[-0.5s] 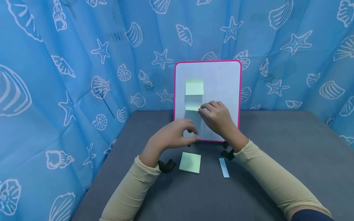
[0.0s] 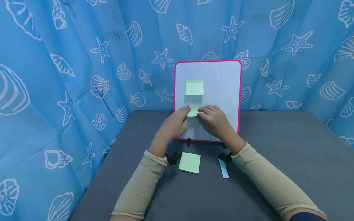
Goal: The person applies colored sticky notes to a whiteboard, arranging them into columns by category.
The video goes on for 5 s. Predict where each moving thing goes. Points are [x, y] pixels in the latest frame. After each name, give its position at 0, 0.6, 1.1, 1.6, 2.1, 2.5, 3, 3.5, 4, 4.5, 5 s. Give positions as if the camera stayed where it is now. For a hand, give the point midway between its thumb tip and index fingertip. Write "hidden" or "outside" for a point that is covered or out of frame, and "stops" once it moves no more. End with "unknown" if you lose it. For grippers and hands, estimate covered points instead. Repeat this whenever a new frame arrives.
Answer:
right hand: [201, 117] [201, 122] [198, 120] [197, 121] [204, 121] [210, 119] [210, 120] [210, 121] [208, 122] [206, 127] [208, 132]

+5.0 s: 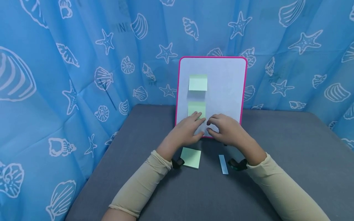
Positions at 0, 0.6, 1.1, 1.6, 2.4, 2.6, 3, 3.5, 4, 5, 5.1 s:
left hand: [208, 126] [212, 133] [216, 142] [224, 152] [226, 163] [224, 165] [225, 167] stops
right hand: [211, 129] [217, 134] [224, 142] [228, 153] [227, 163] [226, 163] stops

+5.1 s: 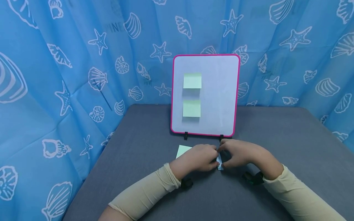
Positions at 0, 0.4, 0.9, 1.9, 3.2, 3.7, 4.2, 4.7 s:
light blue sticky strip: hidden [220, 161] [220, 160] [219, 157] [223, 150] stops
left hand: [219, 164] [219, 163] [220, 163] [219, 161] [227, 166] [227, 168] [225, 167] [224, 167]
right hand: [222, 162] [222, 161] [222, 158] [223, 159] [228, 150] stops

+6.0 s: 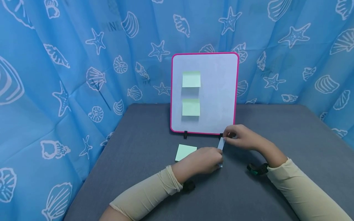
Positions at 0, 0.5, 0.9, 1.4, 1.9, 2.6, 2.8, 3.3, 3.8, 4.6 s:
light blue sticky strip: [221, 144] [222, 142] [222, 142] [222, 128] [221, 103] [217, 72] [216, 71] [214, 77] stops
left hand: [224, 166] [224, 166] [223, 166] [223, 167] [225, 168] [227, 167] [226, 161] [211, 114] [213, 85] [214, 82]
right hand: [227, 140] [229, 136] [230, 136] [231, 127] [231, 103] [227, 73] [226, 73] [223, 81] [220, 84] [220, 85]

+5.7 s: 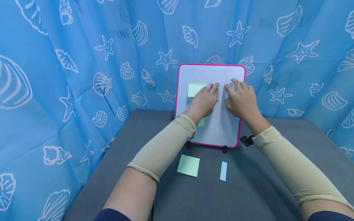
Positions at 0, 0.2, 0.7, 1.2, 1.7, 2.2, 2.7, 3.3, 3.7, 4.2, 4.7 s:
left hand: [219, 94] [217, 98] [223, 129] [227, 156] [227, 169] [227, 174] stops
right hand: [231, 92] [234, 98] [235, 126] [231, 151] [230, 164] [229, 171] [228, 173] [227, 173] [227, 171] [227, 169] [227, 173]

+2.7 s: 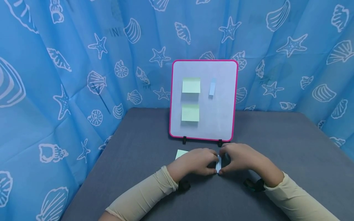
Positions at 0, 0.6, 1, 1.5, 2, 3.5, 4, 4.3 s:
light blue sticky strip: hidden hidden [219, 163] [218, 161] [218, 160] [222, 157] stops
left hand: [222, 168] [220, 168] [221, 166] [220, 167] [220, 166] [225, 175] stops
right hand: [222, 165] [222, 166] [222, 164] [221, 162] [221, 165] [227, 157] stops

